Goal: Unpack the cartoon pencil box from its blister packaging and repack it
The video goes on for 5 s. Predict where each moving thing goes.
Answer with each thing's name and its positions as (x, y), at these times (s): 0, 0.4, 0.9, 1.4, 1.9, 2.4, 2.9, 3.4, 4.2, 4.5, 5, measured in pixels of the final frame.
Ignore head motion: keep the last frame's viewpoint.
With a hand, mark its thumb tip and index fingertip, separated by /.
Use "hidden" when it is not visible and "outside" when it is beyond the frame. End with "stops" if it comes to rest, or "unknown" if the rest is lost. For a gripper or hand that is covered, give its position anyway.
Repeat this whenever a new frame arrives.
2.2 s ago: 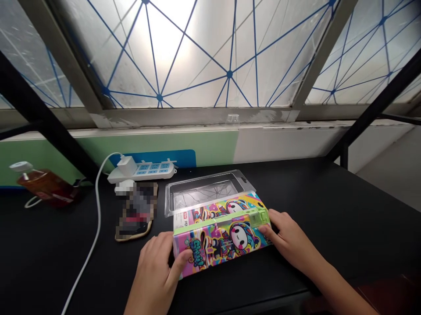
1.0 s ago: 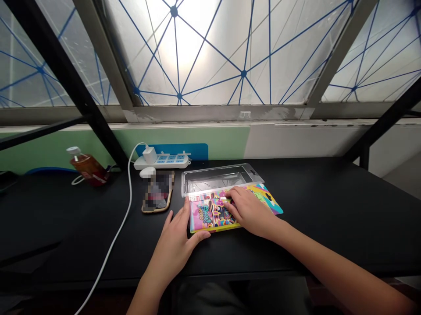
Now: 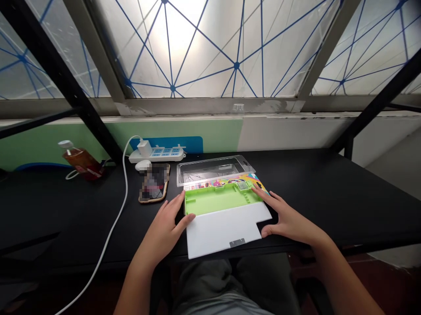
cartoon pencil box: (224, 207) (221, 198) (221, 199) (214, 155) (216, 168) (218, 168) (212, 167) (212, 167) (208, 179) stops
clear plastic blister tray: (214, 170) (214, 170) (214, 170) (214, 170) (214, 170) (214, 170) (214, 170) (214, 170) (211, 180) stops
cartoon printed backing card: (227, 187) (227, 187) (227, 187) (227, 187) (227, 187) (226, 195) (225, 193) (231, 206) (269, 185) (274, 184) (283, 181)
left hand: (191, 210)/(184, 190) (174, 210)/(179, 189) (192, 216)/(180, 187) (198, 166)/(184, 144) (203, 177)/(193, 165) (219, 169)/(211, 158) (211, 169)/(206, 159) (210, 170)/(208, 161) (226, 182)/(222, 170) unknown
right hand: (257, 231)/(251, 190) (264, 200)/(255, 190) (259, 208)/(256, 189) (248, 159)/(244, 150) (240, 171)/(237, 162) (224, 190)/(225, 192) (221, 211)/(213, 184) (220, 195)/(225, 191) (256, 171)/(263, 176) (246, 173)/(248, 177) (256, 170)/(258, 172)

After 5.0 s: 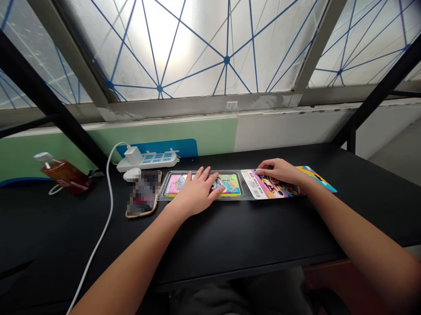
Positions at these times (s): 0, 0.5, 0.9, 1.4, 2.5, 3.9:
cartoon pencil box: (204, 185) (204, 188) (213, 191) (231, 187) hidden (213, 168)
clear plastic blister tray: (207, 186) (206, 189) (214, 191) (231, 188) hidden (212, 167)
cartoon printed backing card: (287, 183) (271, 188) (274, 191) (289, 187) (239, 183) (219, 175)
left hand: (223, 188)/(218, 174) (231, 187)/(222, 172) (228, 176)/(224, 161) (183, 159)/(192, 151) (197, 174)/(190, 160) (173, 151)/(190, 159)
right hand: (255, 172)/(258, 174) (240, 173)/(244, 176) (240, 175)/(245, 177) (257, 174)/(258, 171) (240, 164)/(243, 165) (235, 170)/(241, 169)

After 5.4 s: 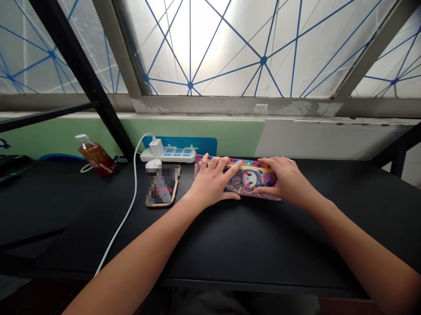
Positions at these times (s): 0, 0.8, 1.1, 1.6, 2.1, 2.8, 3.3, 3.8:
cartoon pencil box: (239, 178) hidden hidden hidden (221, 176) stops
clear plastic blister tray: (239, 178) hidden hidden hidden (224, 176) stops
cartoon printed backing card: (239, 179) (237, 179) (238, 179) (263, 180) (278, 181) (277, 182) (309, 186) (244, 215)
left hand: (239, 193)/(239, 162) (234, 193)/(229, 174) (238, 196)/(224, 167) (240, 191)/(227, 166) (239, 184)/(227, 168) (234, 181)/(231, 170) (229, 180)/(229, 170) (227, 176)/(228, 171)
right hand: (254, 187)/(259, 162) (236, 202)/(232, 180) (237, 205)/(230, 180) (252, 189)/(247, 176) (253, 196)/(247, 178) (247, 187)/(236, 175) (289, 192)/(273, 177) (205, 250)/(194, 221)

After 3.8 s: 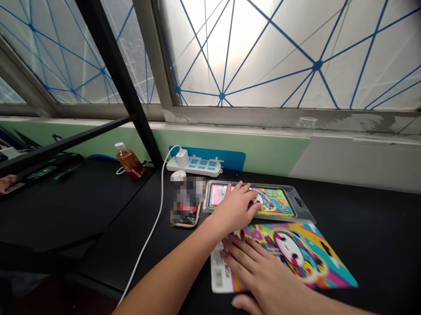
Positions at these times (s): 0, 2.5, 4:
cartoon pencil box: (253, 199) (267, 255) (275, 252)
cartoon printed backing card: (280, 256) (258, 244) (258, 244)
left hand: (260, 204)/(259, 195) (236, 269)/(237, 240) (232, 253)/(226, 228)

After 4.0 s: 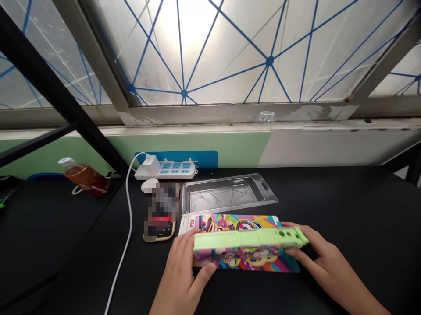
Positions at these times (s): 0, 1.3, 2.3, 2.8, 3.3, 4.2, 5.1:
cartoon pencil box: (249, 244) (240, 247) (246, 242) (225, 189) (233, 195) (228, 197) (224, 202)
clear plastic blister tray: (228, 193) (228, 193) (228, 193) (228, 193) (228, 193) (231, 197) (225, 202)
cartoon printed backing card: (236, 229) (236, 229) (236, 229) (236, 229) (236, 243) (286, 237) (271, 203)
left hand: (209, 259)/(203, 233) (198, 252)/(202, 226) (201, 256)/(194, 223) (207, 202)/(197, 182) (229, 205)/(224, 186) (228, 197)/(224, 188) (242, 209)/(227, 196)
right hand: (289, 245)/(283, 230) (250, 242)/(250, 239) (292, 259)/(289, 232) (257, 197)/(253, 184) (250, 234)/(243, 226) (282, 215)/(299, 221) (268, 196)/(271, 194)

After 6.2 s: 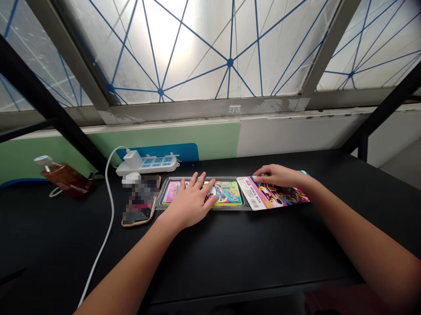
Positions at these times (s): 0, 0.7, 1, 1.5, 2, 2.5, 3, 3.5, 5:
cartoon pencil box: (204, 193) (203, 194) (205, 197) (210, 201) (185, 214) hidden hidden hidden (219, 196)
clear plastic blister tray: (207, 194) (206, 195) (205, 197) (204, 201) (169, 215) hidden hidden hidden (217, 203)
cartoon printed backing card: (278, 191) (276, 188) (275, 199) (268, 203) (239, 202) (229, 203) (225, 203) (226, 203) (220, 215)
left hand: (218, 196)/(215, 180) (218, 196)/(214, 180) (226, 191)/(221, 179) (196, 171)/(198, 174) (194, 169)/(203, 176) (208, 188)/(209, 183) (176, 158)/(190, 169) (212, 189)/(206, 186) (209, 212)/(210, 181)
right hand: (254, 180)/(253, 182) (253, 176)/(255, 177) (238, 182)/(241, 183) (249, 197)/(242, 185) (215, 198)/(216, 187) (223, 192)/(224, 182) (238, 193)/(241, 189) (234, 193)/(241, 187) (233, 213)/(225, 187)

